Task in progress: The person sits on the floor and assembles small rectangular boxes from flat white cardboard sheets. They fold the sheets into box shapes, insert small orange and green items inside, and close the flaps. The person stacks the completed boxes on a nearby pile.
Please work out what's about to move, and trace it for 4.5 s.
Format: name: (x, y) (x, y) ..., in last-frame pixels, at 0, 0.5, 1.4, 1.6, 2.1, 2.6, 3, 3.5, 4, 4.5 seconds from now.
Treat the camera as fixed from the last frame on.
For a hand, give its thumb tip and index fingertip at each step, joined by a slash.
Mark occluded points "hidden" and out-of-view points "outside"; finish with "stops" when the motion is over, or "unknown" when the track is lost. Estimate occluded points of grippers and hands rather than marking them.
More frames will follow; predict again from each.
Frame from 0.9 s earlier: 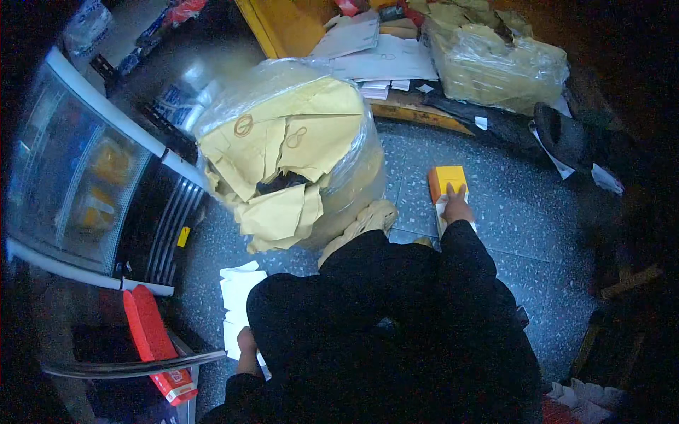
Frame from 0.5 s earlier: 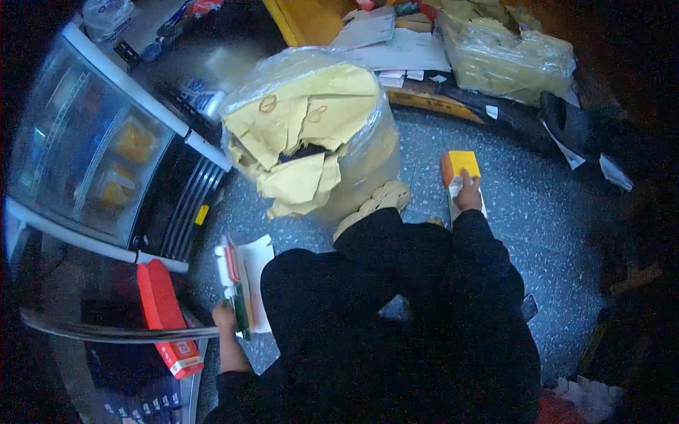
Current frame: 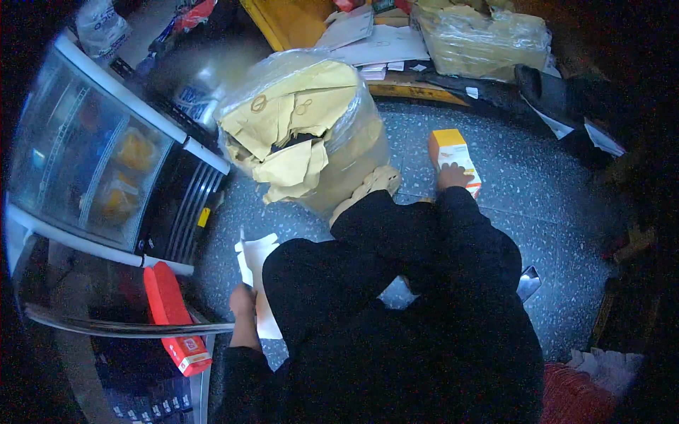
printed 'joy in every bite' cardboard box blank: (247, 273) (175, 275) (297, 198) (286, 215) (267, 284) (253, 250) (266, 264) (269, 278) (252, 272) (320, 265)
left hand: (255, 291)/(246, 290) (189, 277)/(184, 277) (292, 222)/(284, 207) (293, 228)/(291, 202) (313, 245)/(293, 215) (291, 265)/(295, 224) unknown
right hand: (445, 170)/(447, 169) (412, 145)/(416, 140) (321, 280)/(327, 243) (326, 266)/(330, 236) (341, 248)/(343, 235) (344, 257)/(344, 244) (350, 254)/(347, 244) (345, 260)/(345, 250) (322, 285)/(309, 252) (340, 243)/(326, 182)

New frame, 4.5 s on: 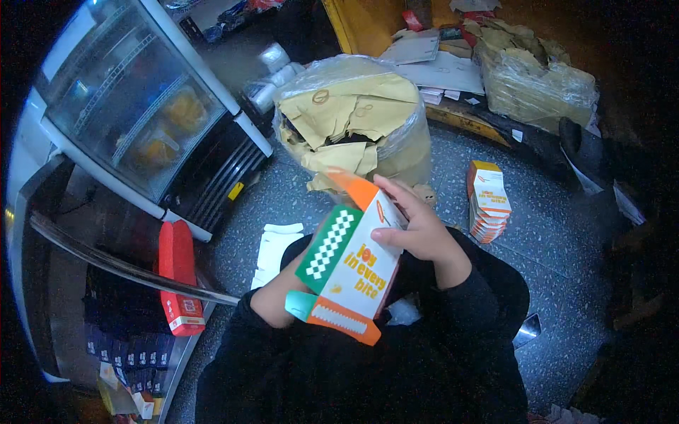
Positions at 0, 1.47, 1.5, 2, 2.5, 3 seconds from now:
printed 'joy in every bite' cardboard box blank: (352, 254) (362, 199) (361, 199) (353, 234) (361, 248) (372, 249)
left hand: (347, 208)/(375, 203) (384, 220)/(384, 207) (383, 221)/(385, 207) (355, 223)/(357, 203) (369, 233)/(361, 228) (381, 243)/(377, 229)
right hand: (377, 237)/(378, 180) (397, 224)/(402, 219) (396, 224)/(400, 219) (377, 240)/(377, 226) (387, 234)/(393, 220) (393, 239)/(398, 230)

